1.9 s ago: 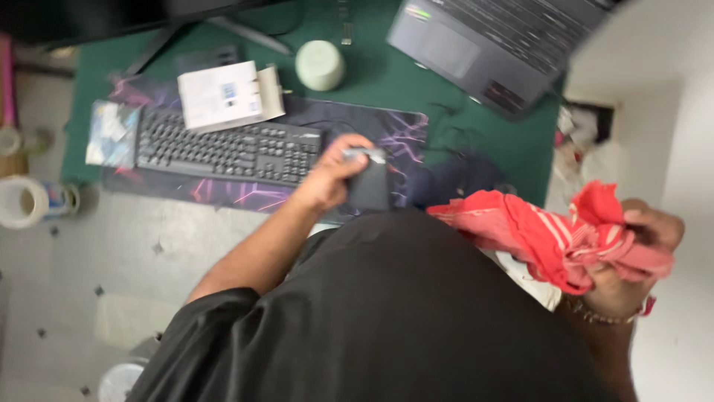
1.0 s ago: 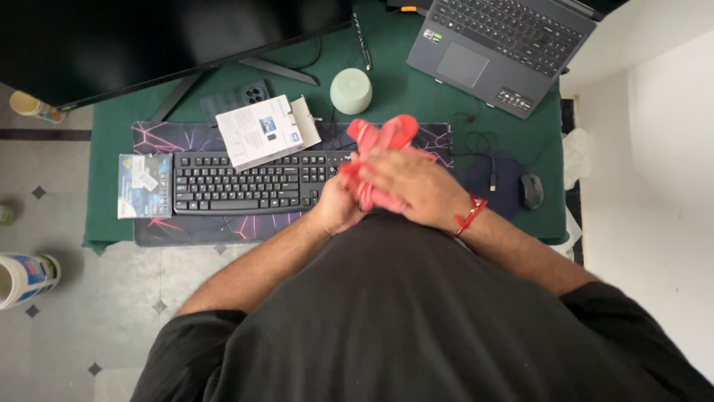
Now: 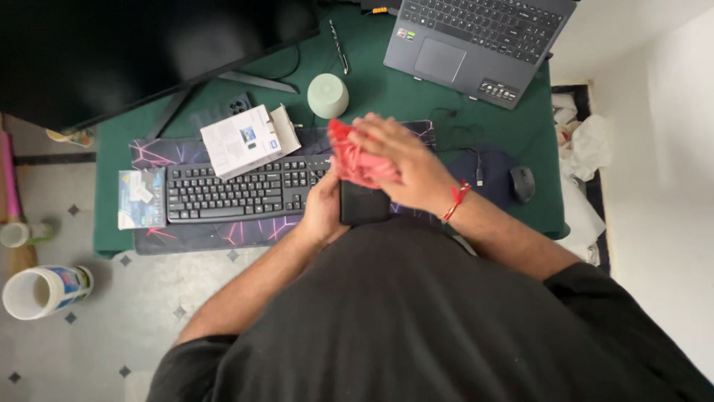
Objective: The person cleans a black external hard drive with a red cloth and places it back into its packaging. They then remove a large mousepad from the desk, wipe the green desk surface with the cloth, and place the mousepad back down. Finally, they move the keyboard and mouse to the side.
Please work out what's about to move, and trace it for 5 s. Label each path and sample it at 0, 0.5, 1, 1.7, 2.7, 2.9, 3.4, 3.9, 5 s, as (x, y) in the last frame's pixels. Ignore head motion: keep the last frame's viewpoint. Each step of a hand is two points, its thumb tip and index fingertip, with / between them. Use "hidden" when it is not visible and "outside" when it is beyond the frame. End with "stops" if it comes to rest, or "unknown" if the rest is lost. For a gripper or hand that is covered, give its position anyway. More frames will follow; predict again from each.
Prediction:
black external hard drive: (364, 199) (349, 191) (333, 183) hidden (330, 170) (368, 168) (388, 155) (408, 144) (392, 158)
red striped cloth: (360, 156) (349, 150) (338, 134) (331, 138) (385, 130) stops
white hard drive box: (245, 141) (245, 141) (245, 141) (245, 141) (245, 141) (245, 141) (245, 141) (259, 125) (317, 168)
left hand: (333, 158)/(365, 149) (326, 149)/(356, 144) (306, 139)/(350, 126) (316, 136)/(350, 124) (304, 146)/(333, 130) (383, 188)/(366, 135) (274, 165)/(237, 108) (255, 165)/(234, 96) (333, 194)/(292, 148)
right hand: (374, 177)/(340, 147) (350, 202)/(321, 171) (350, 185)/(321, 152) (341, 181)/(315, 146) (423, 154)/(425, 144) (388, 153)/(371, 159) (403, 159)/(396, 155) (419, 151)/(415, 140) (409, 169)/(414, 153)

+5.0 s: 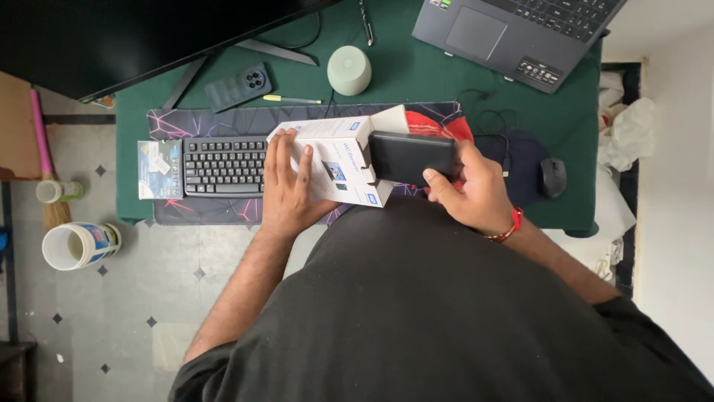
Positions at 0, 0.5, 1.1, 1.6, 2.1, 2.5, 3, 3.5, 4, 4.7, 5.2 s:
black external hard drive: (413, 159) (420, 144) (426, 172) (422, 145) (413, 170) (382, 159) hidden hidden hidden hidden hidden
red striped cloth: (435, 126) (435, 126) (435, 126) (435, 126) (435, 126) (435, 126) (435, 126) (435, 126) (435, 126) (520, 149) outside
white hard drive box: (332, 162) (337, 153) (327, 150) (335, 157) (348, 161) (345, 157) (317, 116) (310, 100) stops
left hand: (348, 189)/(308, 145) (352, 184)/(317, 141) (340, 179)/(315, 145) (343, 190)/(322, 154) (356, 195)/(335, 164) (353, 196)/(323, 161) (311, 159)/(288, 102) (304, 137)/(296, 83) (386, 179)/(387, 130) (411, 162)/(434, 146) (330, 138)/(343, 130)
right hand: (430, 172)/(437, 154) (434, 167)/(450, 155) (438, 182)/(454, 165) (432, 169)/(445, 154) (407, 191)/(420, 171) (413, 177)/(416, 163) (464, 168)/(461, 161) (503, 187)/(505, 182) (450, 196)/(458, 161) (503, 179)/(525, 146) outside

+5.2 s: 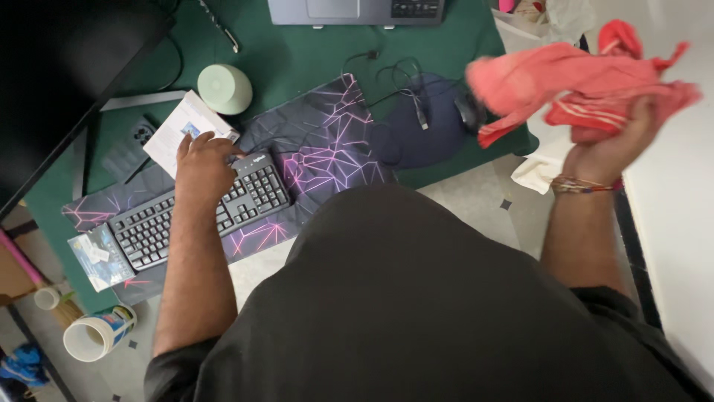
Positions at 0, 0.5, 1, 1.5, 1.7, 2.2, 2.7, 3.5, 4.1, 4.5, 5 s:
red striped cloth: (580, 87) (616, 124) (563, 126) (323, 183) (274, 194) (181, 230) (271, 188) (273, 187) (287, 203) (278, 212) (277, 174)
short black USB cable: (404, 85) (404, 85) (421, 112) (290, 166) (285, 169) (271, 175) (257, 171) (233, 164) (268, 178) (292, 189) (283, 168)
left hand: (227, 170)/(237, 157) (406, 129)/(430, 106) (428, 114)/(428, 102) (332, 187)/(330, 171) (288, 197)/(287, 184) (255, 188)/(261, 183) (296, 175)/(299, 171) (80, 183)/(75, 178) (280, 210)/(245, 169) (283, 208)/(274, 198) (261, 199)/(261, 188)
right hand: (649, 99)/(654, 66) (662, 114)/(651, 108) (521, 155)/(544, 113) (351, 151)/(347, 141) (321, 157)/(320, 143) (268, 204)/(245, 152) (308, 136)/(302, 142) (307, 181)/(293, 162) (302, 160)/(301, 158) (295, 158)/(292, 165) (308, 167)/(298, 139)

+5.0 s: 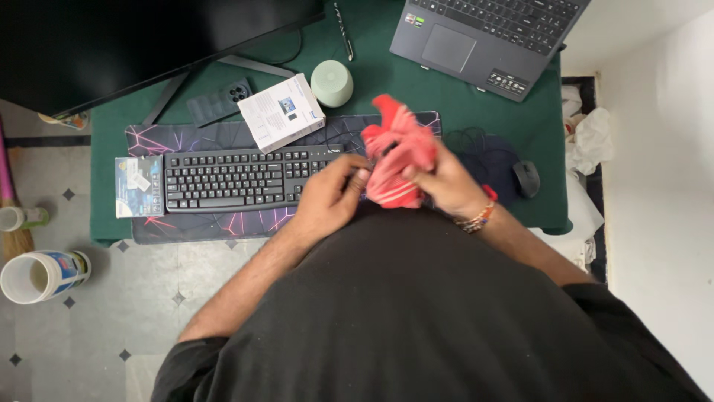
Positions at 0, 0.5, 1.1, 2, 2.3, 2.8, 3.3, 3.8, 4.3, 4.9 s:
red striped cloth: (398, 156) (443, 155) (428, 161) (394, 186) (430, 155) (389, 177) (436, 168) (455, 162) stops
short black USB cable: (374, 162) (371, 174) (370, 177) (367, 172) (366, 170) (339, 168) (313, 165) (381, 166) (429, 211) (380, 141)
left hand: (363, 175)/(364, 167) (361, 187)/(360, 185) (358, 188)/(357, 188) (367, 190)/(367, 188) (352, 177)/(351, 176) (360, 185)/(367, 172) (311, 168)/(318, 165) (336, 166)/(348, 159) (351, 214)/(351, 214) (315, 145)/(320, 161)
right hand: (411, 165)/(408, 140) (454, 138)/(445, 128) (439, 147)/(430, 140) (398, 196)/(397, 179) (443, 158)/(433, 143) (403, 182)/(401, 173) (466, 162)/(481, 124) (396, 171)/(393, 170) (451, 139)/(468, 100) (424, 167)/(415, 156)

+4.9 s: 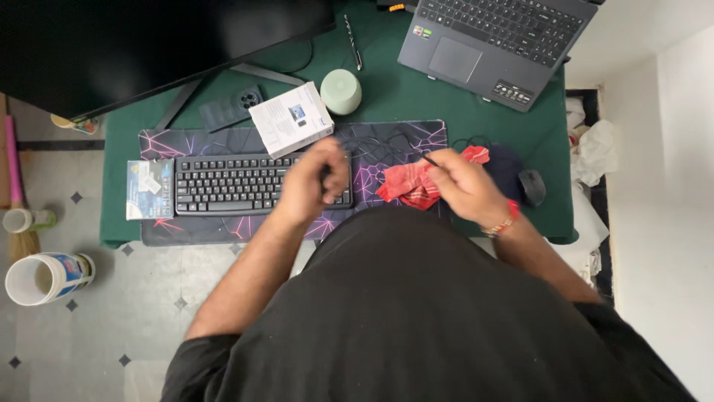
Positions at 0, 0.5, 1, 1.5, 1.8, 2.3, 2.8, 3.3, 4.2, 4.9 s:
short black USB cable: (390, 145) (392, 153) (402, 184) (383, 174) (383, 176) (396, 177) (403, 172) (392, 175) (392, 173) (387, 180)
left hand: (327, 148)/(331, 164) (390, 178)/(399, 165) (383, 187)/(379, 204) (364, 161)/(374, 169) (375, 162)/(376, 171) (386, 163)/(384, 165) (394, 194)/(391, 171) (378, 195)/(379, 188) (375, 178)/(402, 171) (385, 200)/(375, 191)
right hand: (432, 172)/(424, 161) (408, 188)/(399, 181) (430, 170)/(418, 162) (399, 179)/(399, 165) (401, 173)/(399, 163) (413, 170)/(413, 150) (419, 165)/(426, 150) (404, 181)/(406, 169) (408, 169)/(418, 166) (395, 179)/(401, 178)

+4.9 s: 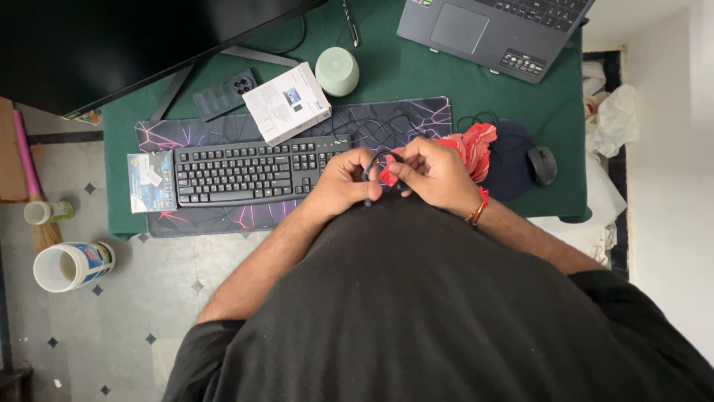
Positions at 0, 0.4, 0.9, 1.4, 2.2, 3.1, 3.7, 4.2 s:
white hard drive box: (287, 103) (287, 103) (287, 103) (287, 103) (291, 119) (392, 182) (435, 187) (406, 167)
short black USB cable: (383, 168) (400, 159) (403, 162) (368, 154) (342, 167) (537, 205) (506, 198) (457, 182)
left hand: (381, 189)/(371, 180) (386, 165)/(379, 157) (391, 179)/(386, 175) (301, 137)/(283, 112) (284, 174)/(268, 112) (395, 221)/(363, 190) (415, 229)/(432, 193) (384, 209)/(401, 166)
right hand: (391, 167)/(398, 165) (410, 167)/(410, 157) (401, 162)/(391, 156) (369, 140)/(361, 143) (328, 171)/(318, 150) (528, 218)/(526, 186) (499, 207)/(508, 182) (465, 177)/(462, 167)

